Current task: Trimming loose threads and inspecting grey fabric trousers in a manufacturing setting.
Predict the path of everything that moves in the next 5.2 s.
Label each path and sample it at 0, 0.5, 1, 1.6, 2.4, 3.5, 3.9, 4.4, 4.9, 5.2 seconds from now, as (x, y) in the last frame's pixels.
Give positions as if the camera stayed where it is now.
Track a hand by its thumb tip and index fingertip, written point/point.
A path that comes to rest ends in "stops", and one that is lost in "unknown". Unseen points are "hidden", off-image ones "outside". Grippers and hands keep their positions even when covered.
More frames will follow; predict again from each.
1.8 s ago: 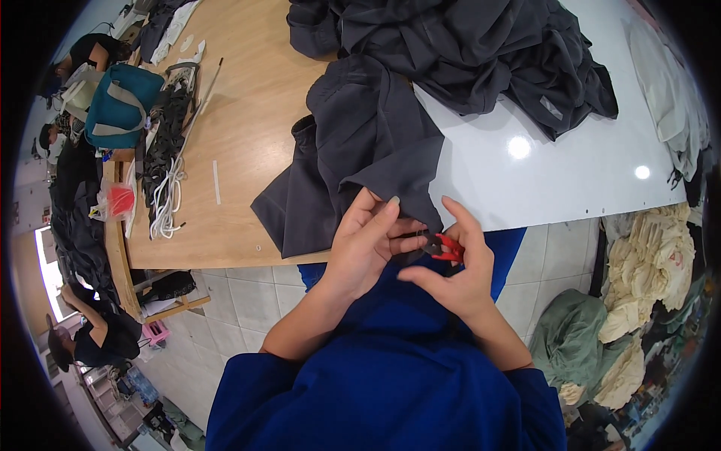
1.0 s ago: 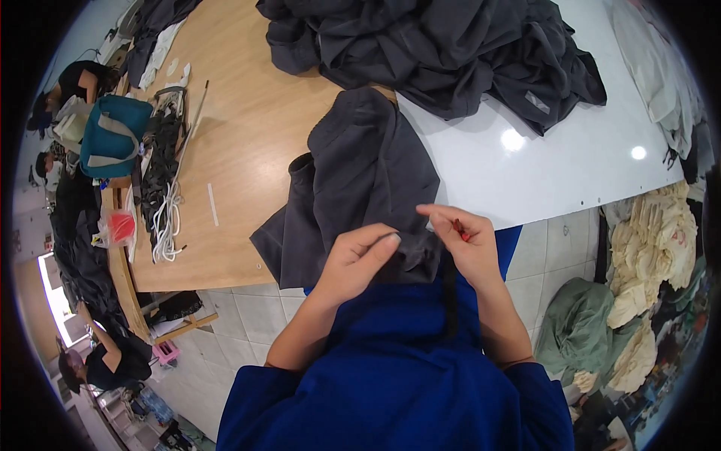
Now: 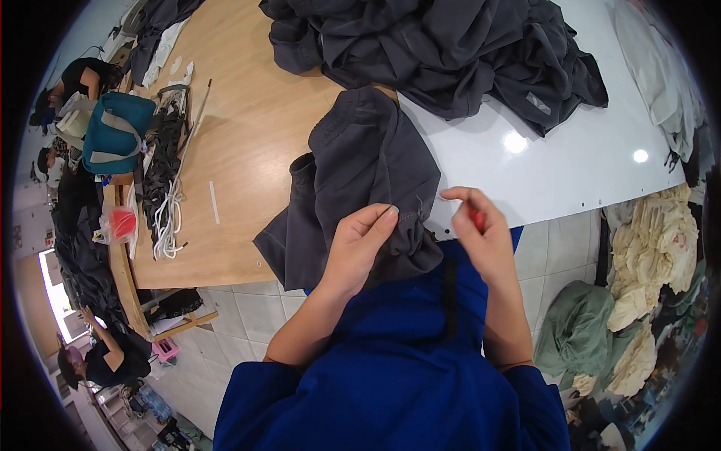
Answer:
red thread snips: (478, 219) (447, 237) (487, 224) (451, 226) (479, 190) (454, 229) (430, 235) (434, 238) stops
left hand: (393, 212)/(406, 215) (417, 238)/(424, 224) (413, 245)/(417, 238) (411, 238)/(414, 226) (405, 232)/(403, 204) (397, 224)/(393, 209) (400, 227)/(394, 216) (404, 235)/(398, 226) stops
right hand: (443, 219)/(446, 200) (418, 242)/(419, 234) (454, 229)/(452, 231) (424, 229)/(419, 214) (470, 198)/(459, 197) (464, 226)/(446, 216) (433, 243)/(425, 226) (429, 250)/(426, 225) stops

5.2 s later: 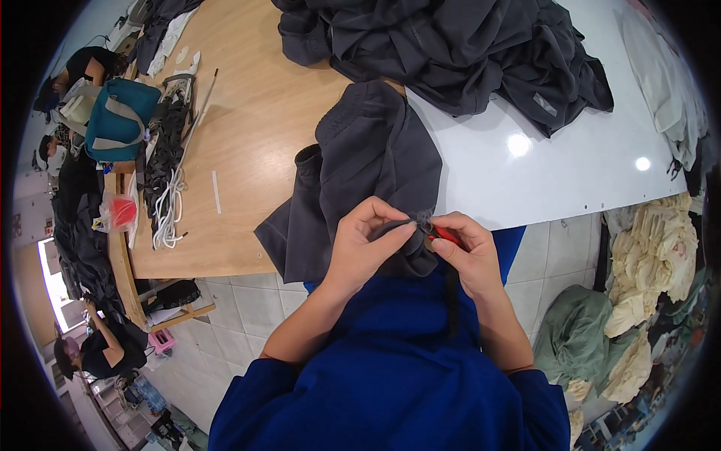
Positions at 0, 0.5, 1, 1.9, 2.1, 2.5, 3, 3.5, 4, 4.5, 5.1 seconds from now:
red thread snips: (442, 233) (445, 233) (453, 224) (457, 240) (437, 237) (442, 238) (446, 242) (455, 235) (454, 236) (473, 207) (433, 232)
right hand: (433, 243)/(431, 223) (438, 241)/(435, 222) (422, 231)/(418, 213) (461, 245)/(455, 224) (444, 251)/(439, 232) (438, 247)/(441, 224) (436, 244)/(444, 222) (431, 235)/(431, 219) (424, 236)/(429, 233) (457, 215)/(458, 203) (447, 231)/(431, 238)

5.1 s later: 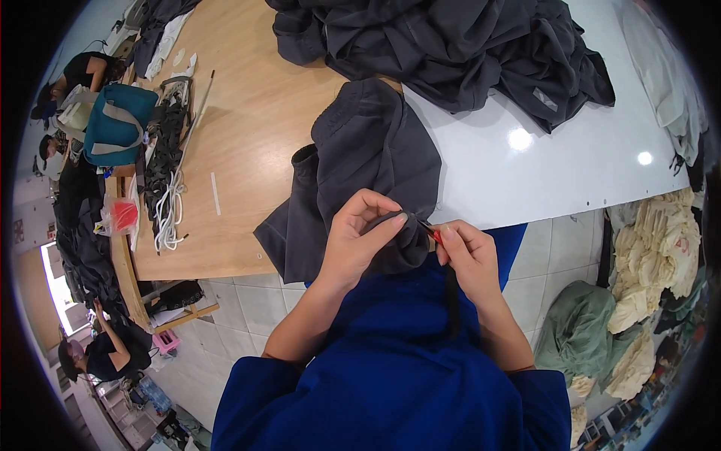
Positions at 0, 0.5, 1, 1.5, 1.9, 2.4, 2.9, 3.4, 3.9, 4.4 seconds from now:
dark grey shorts: (356, 176) (356, 177) (354, 178) (354, 180) (355, 179) (375, 185) (369, 182) (366, 171) (368, 181) (366, 190)
red thread snips: (431, 231) (429, 231) (437, 234) (432, 232) (444, 241) (508, 198) (484, 226) (457, 218) (476, 194) (504, 185)
left hand: (400, 220)/(395, 209) (401, 221)/(397, 210) (398, 221)/(396, 212) (400, 224)/(397, 213) (398, 230)/(398, 228) (381, 232)/(377, 212) (366, 203)/(379, 205) (389, 201)/(407, 171) (345, 196)/(337, 210) (343, 182)/(355, 223)
right hand: (446, 229)/(429, 236) (438, 235)/(427, 230) (427, 241)/(429, 222) (433, 239)/(435, 224) (422, 247)/(426, 226) (496, 192)/(490, 195) (469, 218)/(462, 204) (440, 221)/(437, 209) (465, 195)/(459, 200) (480, 201)/(487, 183)

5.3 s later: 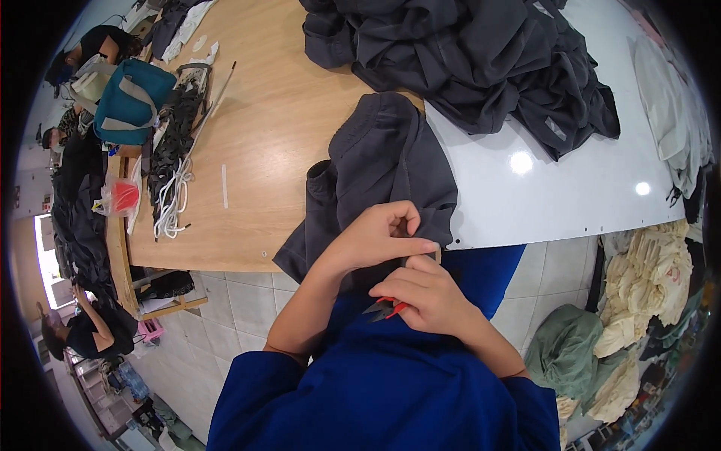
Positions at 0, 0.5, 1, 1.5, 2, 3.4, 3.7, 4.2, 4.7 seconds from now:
dark grey shorts: (377, 186) (386, 191) (382, 201) (369, 183) (375, 182) (410, 183) (422, 181) (425, 189) (425, 189)
red thread snips: (386, 308) (449, 261) (402, 253) (510, 197) (414, 245) (470, 208) (466, 200) (486, 213) (463, 220)
left hand: (428, 243)/(415, 234) (356, 193)/(369, 179) (319, 196)/(312, 190) (254, 179)/(257, 166) (306, 157)/(298, 138) (448, 270)/(436, 261) (423, 223)/(420, 223) (410, 229)/(408, 222) (407, 230)/(407, 216)
right hand: (399, 299)/(381, 293) (453, 252)/(442, 238) (416, 253)/(404, 239) (501, 190)/(502, 180) (422, 244)/(411, 231) (477, 190)/(460, 198) (444, 200)/(446, 203) (473, 213)/(471, 197) (456, 228)/(455, 204)

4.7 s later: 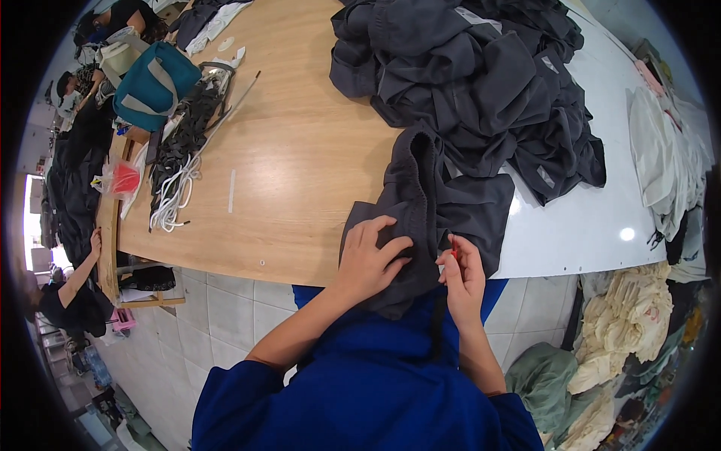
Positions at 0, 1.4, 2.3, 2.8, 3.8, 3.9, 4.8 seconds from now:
red thread snips: (455, 251) (401, 282) (421, 248) (415, 240) (425, 240) (423, 237) (410, 249)
left hand: (403, 257)/(405, 244) (396, 201)/(384, 198) (371, 201)/(377, 198) (357, 195)/(363, 191) (350, 195)/(356, 193) (348, 196)/(356, 194) (353, 205)/(360, 197)
right hand: (448, 258)/(449, 237) (389, 289)/(397, 266) (413, 249)/(421, 236) (413, 244)/(417, 232) (416, 241)/(424, 227) (411, 240)/(423, 219) (410, 248)/(406, 233)

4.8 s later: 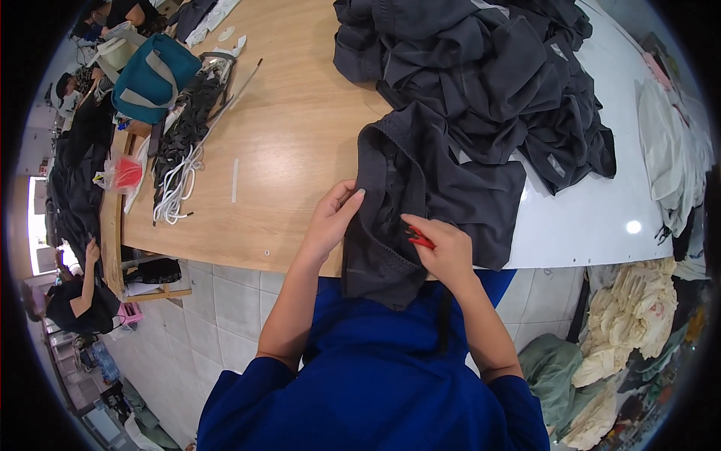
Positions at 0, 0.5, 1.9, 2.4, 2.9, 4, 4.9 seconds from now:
dark grey shorts: (421, 203) (419, 208) (409, 218) (405, 220) (409, 222) (399, 233) (398, 226)
red thread snips: (418, 238) (414, 277) (456, 167) (453, 176) (454, 178) (424, 211) (470, 209)
left hand: (360, 192)/(367, 185) (332, 207)/(341, 205) (395, 201)/(381, 171) (391, 205)/(377, 174) (393, 206)/(380, 175) (392, 206)/(380, 174) (379, 206)/(395, 183)
right hand: (418, 237)/(414, 222) (405, 288)/(405, 272) (448, 165)/(450, 167) (445, 170)/(448, 169) (445, 172)/(448, 170) (404, 213)/(421, 209) (446, 205)/(460, 199)

